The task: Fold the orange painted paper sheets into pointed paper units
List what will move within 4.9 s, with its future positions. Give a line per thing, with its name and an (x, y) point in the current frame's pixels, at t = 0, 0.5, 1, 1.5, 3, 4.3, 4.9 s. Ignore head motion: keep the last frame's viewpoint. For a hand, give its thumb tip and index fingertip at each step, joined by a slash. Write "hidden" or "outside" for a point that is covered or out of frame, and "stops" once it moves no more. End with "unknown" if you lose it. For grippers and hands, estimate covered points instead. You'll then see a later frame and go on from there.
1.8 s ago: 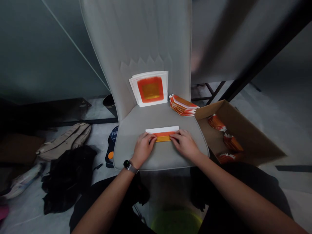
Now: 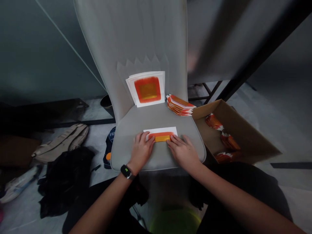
orange and white folded paper sheet: (161, 135) (160, 135) (160, 136) (160, 135) (160, 143) (160, 141) (162, 143)
left hand: (154, 143)/(155, 138) (164, 157)/(157, 139) (159, 157)/(152, 141) (149, 140)/(148, 133) (152, 155)/(158, 149) (155, 143)/(158, 142) (153, 146)/(160, 137)
right hand: (170, 145)/(167, 142) (168, 149)/(165, 141) (178, 148)/(172, 141) (173, 137)/(172, 134) (172, 144)/(166, 144) (167, 132)/(164, 120) (168, 138)/(161, 137)

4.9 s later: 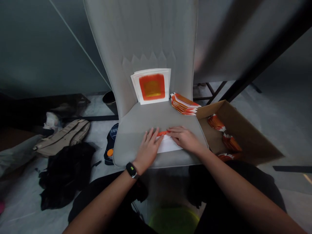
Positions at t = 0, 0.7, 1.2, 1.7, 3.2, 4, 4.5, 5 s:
right hand: (171, 136)/(165, 135) (172, 139)/(168, 136) (172, 139)/(166, 136) (172, 144)/(163, 140) (170, 143)/(166, 137) (170, 144)/(165, 143) (169, 146)/(168, 144) (172, 138)/(170, 129)

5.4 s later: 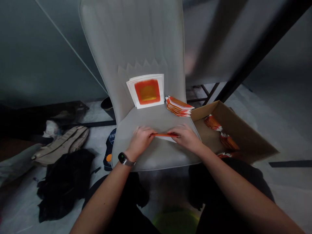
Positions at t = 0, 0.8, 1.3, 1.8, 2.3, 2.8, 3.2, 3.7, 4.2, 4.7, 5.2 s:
orange and white folded paper sheet: (163, 136) (167, 147) (168, 142) (161, 146) (159, 142) (164, 141) (164, 142) (164, 142) (167, 149) (171, 149) (171, 150)
left hand: (155, 135)/(157, 135) (165, 151)/(166, 147) (168, 140)/(165, 145) (162, 138)/(161, 142) (160, 133)/(161, 132) (162, 144)/(164, 134) (163, 137)/(165, 132) (162, 139)/(170, 130) (170, 134)/(170, 132) (167, 137)/(170, 136) (164, 141)/(168, 137)
right hand: (172, 136)/(167, 135) (173, 147)/(174, 146) (171, 133)/(173, 137) (164, 135)/(164, 137) (164, 130)/(164, 130) (171, 131)/(166, 130) (171, 139)/(165, 132) (173, 142)/(168, 135) (178, 136)/(177, 129) (172, 130)/(171, 128) (173, 137)/(168, 135)

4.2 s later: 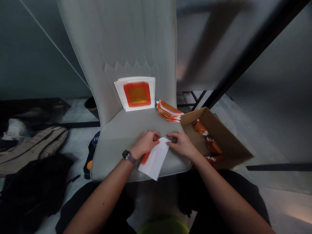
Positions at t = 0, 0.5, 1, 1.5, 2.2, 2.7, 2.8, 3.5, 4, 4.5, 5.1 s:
left hand: (159, 141)/(160, 139) (156, 144)/(159, 143) (153, 148)/(157, 144) (154, 148)/(158, 143) (155, 144)/(158, 142) (154, 144)/(158, 138) (155, 143)/(159, 139) (157, 158)/(161, 147) (158, 165)/(156, 157) (151, 175)/(155, 173) (157, 166)/(156, 165)
right hand: (167, 143)/(167, 136) (161, 137)/(161, 135) (162, 144)/(158, 141) (163, 137)/(160, 135) (159, 145)/(153, 143) (162, 150)/(156, 145) (162, 151)/(156, 145) (171, 178)/(162, 170) (161, 168)/(159, 168) (159, 167)/(159, 163) (160, 168)/(161, 164)

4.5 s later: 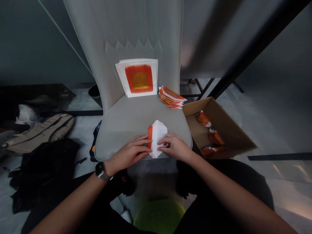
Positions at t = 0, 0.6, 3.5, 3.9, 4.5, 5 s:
left hand: (149, 155)/(154, 154) (155, 147)/(155, 147) (157, 155)/(160, 151) (157, 154)/(161, 151) (155, 154)/(158, 152) (155, 155)/(160, 149)

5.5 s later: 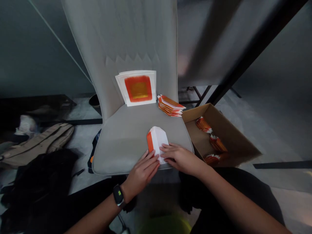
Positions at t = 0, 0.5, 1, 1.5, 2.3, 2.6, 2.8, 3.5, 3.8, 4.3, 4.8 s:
left hand: (157, 167)/(162, 162) (155, 169)/(163, 163) (149, 163)/(156, 159) (156, 158)/(158, 157) (156, 153)/(155, 155) (158, 153)/(155, 155) (156, 163)/(160, 158) (156, 159)/(159, 159) (158, 154)/(158, 155) (156, 154)/(156, 155) (153, 165)/(159, 156)
right hand: (166, 160)/(158, 157) (165, 160)/(158, 157) (166, 174)/(157, 157) (165, 171)/(159, 167) (165, 166)/(159, 164) (164, 167)/(158, 162) (165, 164)/(160, 161) (163, 169)/(157, 166) (161, 165)/(158, 162) (162, 168)/(156, 163) (167, 168)/(159, 164)

